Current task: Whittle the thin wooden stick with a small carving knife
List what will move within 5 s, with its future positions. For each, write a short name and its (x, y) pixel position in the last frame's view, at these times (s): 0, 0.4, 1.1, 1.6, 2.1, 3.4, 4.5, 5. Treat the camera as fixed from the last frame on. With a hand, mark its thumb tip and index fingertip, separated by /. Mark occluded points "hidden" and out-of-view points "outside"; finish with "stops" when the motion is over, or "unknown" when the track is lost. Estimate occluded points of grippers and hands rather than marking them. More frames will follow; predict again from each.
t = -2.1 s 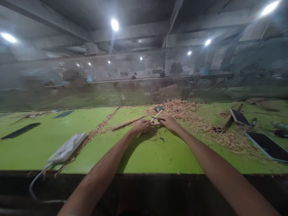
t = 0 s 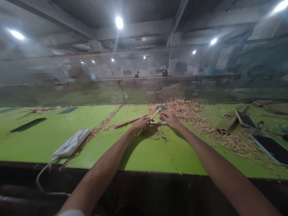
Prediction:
small carving knife: (162, 114) (159, 117) (159, 117) (174, 114) (160, 117) hidden hidden hidden
left hand: (153, 119)/(154, 123) (158, 119)/(155, 126) (157, 121)/(156, 126) (156, 122)/(156, 126) (156, 118)/(154, 124) (150, 119)/(151, 113) (145, 114)/(145, 109) (137, 115)/(137, 109)
right hand: (159, 114)/(157, 116) (158, 119)/(157, 122) (160, 118)/(158, 121) (172, 114)/(169, 115) (159, 117)/(157, 119) (168, 110)/(165, 110) (164, 120)/(161, 116) (162, 123)/(156, 118)

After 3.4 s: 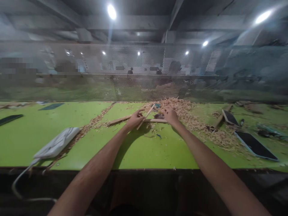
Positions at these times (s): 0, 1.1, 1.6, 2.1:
left hand: (144, 117)/(145, 111) (139, 112)/(139, 106) (131, 112)/(131, 106) (130, 115)/(128, 111)
right hand: (162, 108)/(159, 108) (159, 118)/(155, 114) (156, 120)/(150, 115) (153, 120)/(149, 117)

